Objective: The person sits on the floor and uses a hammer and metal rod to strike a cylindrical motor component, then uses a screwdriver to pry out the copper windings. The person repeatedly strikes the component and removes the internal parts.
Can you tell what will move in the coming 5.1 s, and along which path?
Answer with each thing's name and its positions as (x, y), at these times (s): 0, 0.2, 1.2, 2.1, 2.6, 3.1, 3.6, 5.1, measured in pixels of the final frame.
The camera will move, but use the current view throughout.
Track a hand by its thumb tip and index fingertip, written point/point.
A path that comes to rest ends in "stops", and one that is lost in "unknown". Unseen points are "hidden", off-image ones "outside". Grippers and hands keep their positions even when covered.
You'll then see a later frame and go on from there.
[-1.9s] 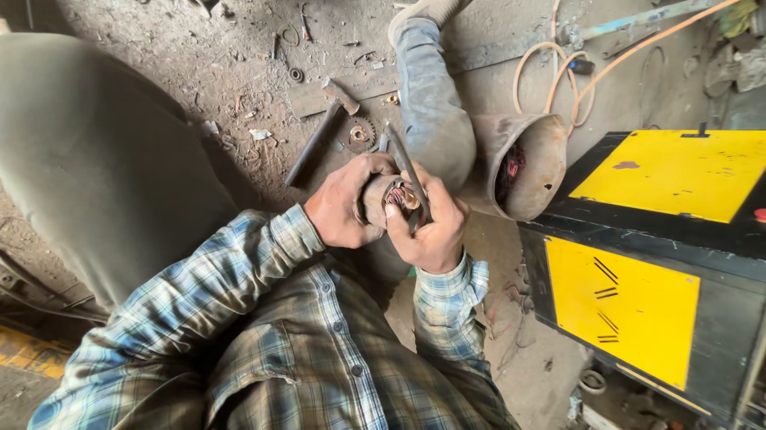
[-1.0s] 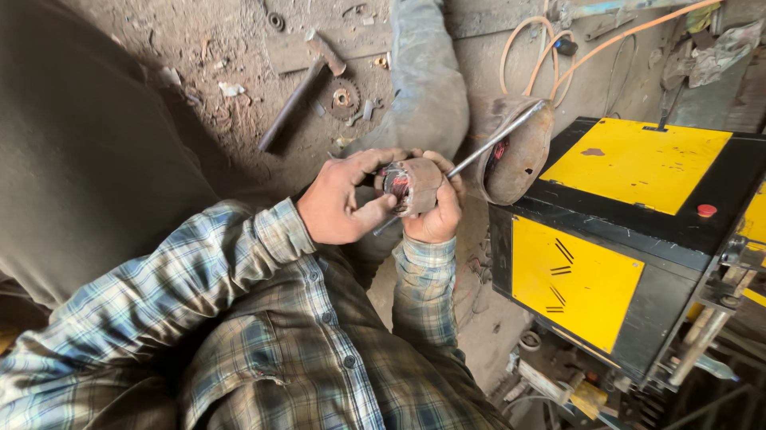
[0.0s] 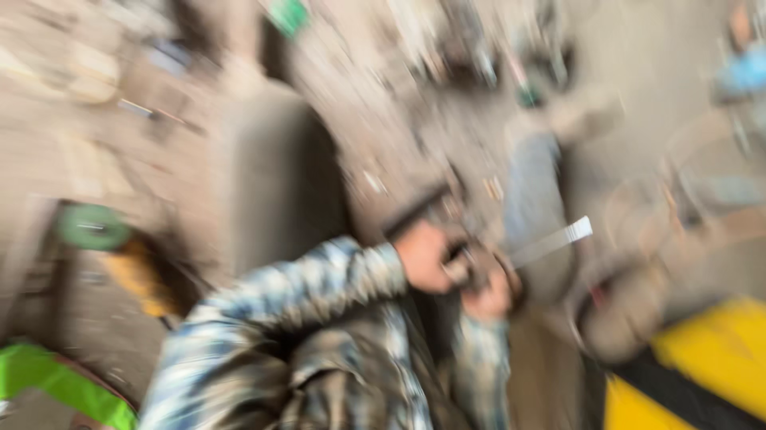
cylindrical motor stator with copper windings: (472, 265) (453, 240) (370, 146) (372, 152) (370, 146) (369, 147) (370, 143) (416, 158)
long metal rod with socket end: (541, 247) (513, 236) (402, 140) stops
metal hammer: (421, 205) (421, 205) (421, 205) (411, 173) (401, 167) (409, 165) (419, 162) (452, 181)
left hand: (467, 263)/(472, 240) (455, 239)/(445, 198) (365, 159)/(372, 128) (358, 147)/(368, 123) (356, 155)/(360, 136) (362, 162)/(361, 128) (368, 163)/(361, 127) (418, 183)/(418, 146)
right hand: (469, 261)/(479, 251) (476, 235)/(470, 223) (426, 195)/(435, 182) (399, 191)/(415, 175) (395, 187)/(406, 170) (400, 183)/(413, 166) (407, 182)/(425, 167) (439, 182)/(447, 171)

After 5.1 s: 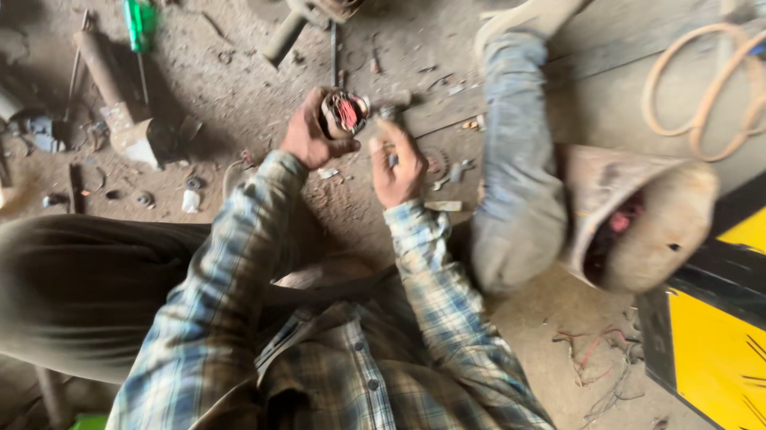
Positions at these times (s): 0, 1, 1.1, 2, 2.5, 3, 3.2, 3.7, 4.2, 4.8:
cylindrical motor stator with copper windings: (342, 115) (377, 245) (375, 249) (382, 239) (382, 249) (388, 268) (396, 267) (400, 274) (394, 271) (403, 257)
left hand: (356, 146)/(338, 97) (372, 298)/(397, 232) (367, 304)/(398, 233) (399, 277)/(394, 207) (383, 301)/(402, 232) (381, 322)/(412, 261) (392, 316)/(414, 245) (404, 310)/(406, 241) (394, 274)/(388, 236) (391, 268)/(397, 235)
right hand: (375, 141)/(382, 120) (429, 250)/(425, 249) (426, 258)/(423, 255) (387, 258)/(395, 255) (433, 292)/(433, 274) (395, 309)/(399, 297) (391, 308)/(399, 305) (435, 304)/(438, 297) (420, 299)/(436, 261) (414, 277)/(439, 214)

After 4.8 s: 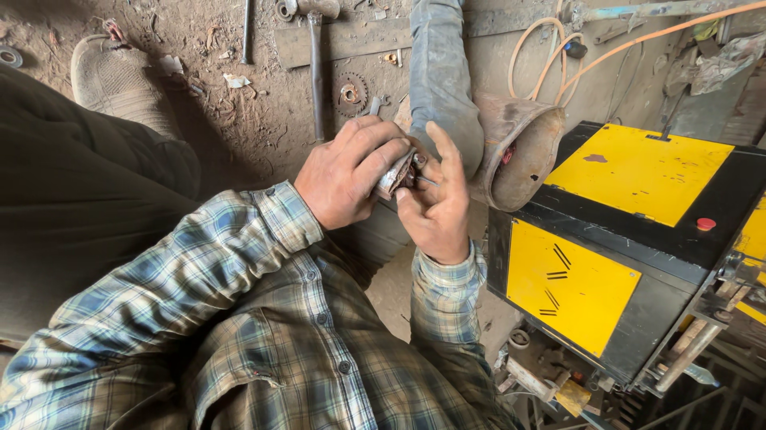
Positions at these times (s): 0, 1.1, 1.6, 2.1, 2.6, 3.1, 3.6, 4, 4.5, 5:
cylindrical motor stator with copper windings: (397, 170) (393, 176) (392, 177) (383, 167) (389, 181) (415, 193) (420, 187) (416, 192) (410, 190) (408, 193)
left hand: (378, 185)/(405, 141) (383, 183)/(399, 139) (375, 194)/(394, 145) (388, 203)/(384, 135) (379, 221)/(400, 151) (410, 231)/(429, 129) (406, 201)/(432, 150) (394, 198)/(419, 163) (400, 198)/(419, 152) (396, 199)/(393, 175)
right hand: (404, 191)/(436, 124) (397, 185)/(415, 139) (395, 178)/(407, 150) (419, 173)/(413, 143) (405, 227)/(430, 167) (436, 214)/(435, 153) (423, 217)/(440, 165) (410, 218)/(436, 179) (419, 217)/(435, 168) (408, 216)/(427, 176)

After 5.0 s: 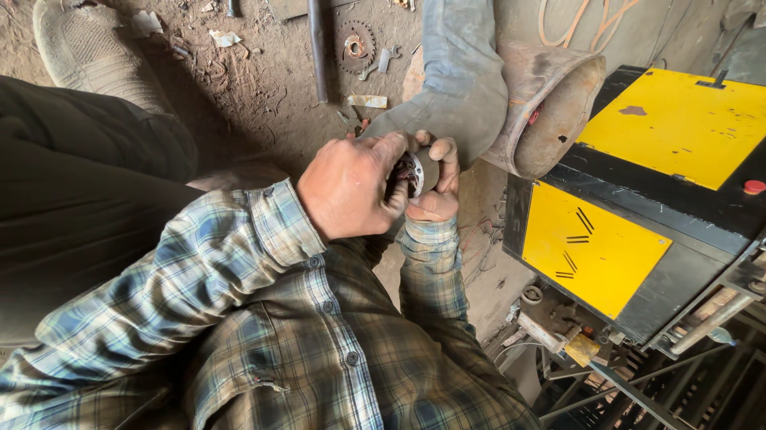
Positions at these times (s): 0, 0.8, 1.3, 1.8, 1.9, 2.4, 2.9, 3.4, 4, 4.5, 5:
cylindrical motor stator with copper windings: (415, 172) (414, 156) (412, 147) (384, 92) (366, 78) outside outside outside outside stops
long metal rod with socket end: (232, 8) (232, 8) (232, 8) (232, 8) (232, 8) (232, 8) (232, 8) (232, 8) (232, 8) (232, 8) outside
metal hammer: (318, 45) (318, 45) (318, 45) (318, 45) (318, 45) (318, 45) (318, 45) (318, 45) (420, 46) outside outside
left hand: (400, 183)/(397, 156) (386, 146)/(401, 83) (399, 190)/(421, 99) (369, 134)/(378, 39) (356, 120)/(357, 27) outside outside (176, 5)/outside unknown
right hand: (416, 197)/(437, 152) (428, 185)/(439, 131) (434, 174)/(434, 115) (415, 100)/(398, 34) (401, 77)/(383, 19) (329, 38)/(327, 22) (334, 23)/(332, 0) (318, 16)/outside (316, 21)/(317, 11) (291, 17)/outside (255, 40)/(278, 25)

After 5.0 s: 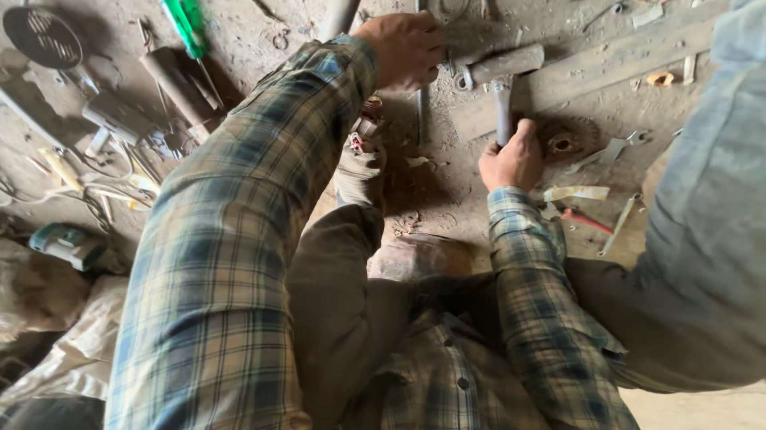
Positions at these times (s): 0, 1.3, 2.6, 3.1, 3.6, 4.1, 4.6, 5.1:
long metal rod with socket end: (421, 69) (430, 117) (431, 130) (429, 136) (427, 133) (425, 138) (432, 140) (432, 139)
metal hammer: (504, 113) (673, 251) (644, 237) (636, 240) (635, 243) (630, 244) (610, 236) (478, 185)
left hand: (413, 81)/(430, 59) (411, 102)/(430, 99) (392, 108)/(421, 105) (394, 113)/(418, 112) (391, 114)/(416, 113) (389, 114)/(412, 115) (385, 111)/(414, 112) (391, 95)/(408, 96)
right hand: (491, 142)/(517, 124) (618, 250)/(650, 220) (586, 241)/(609, 216) (579, 242)/(605, 212) (577, 247)/(604, 216) (573, 246)/(598, 218) (559, 248)/(579, 221) (484, 235)/(511, 207)

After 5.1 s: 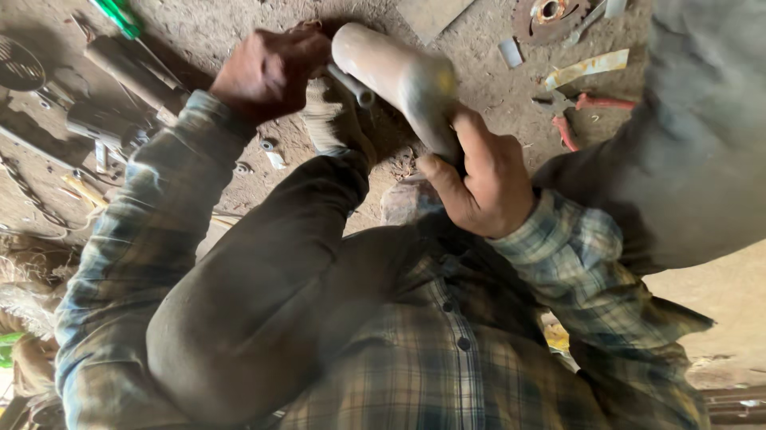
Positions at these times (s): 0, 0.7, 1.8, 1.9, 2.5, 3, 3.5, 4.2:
long metal rod with socket end: (348, 82) (307, 65) (269, 53) (268, 52) (205, 120) (231, 291) (217, 323) (149, 386)
metal hammer: (431, 119) (462, 149) (346, 148) (345, 173) (430, 152) (466, 144) (502, 60) (511, 100)
left hand: (308, 53)/(326, 49) (293, 46)/(316, 47) (275, 66)/(279, 58) (261, 65)/(260, 43) (170, 112)/(163, 106) (239, 297)/(233, 280) (212, 320)/(241, 320) (135, 385)/(168, 371)
right hand: (429, 168)/(450, 128) (456, 176)/(465, 128) (368, 188)/(370, 138) (364, 203)/(359, 149) (396, 174)/(402, 109) (421, 103)/(432, 103) outside/(471, 15) (473, 48)/(495, 80)

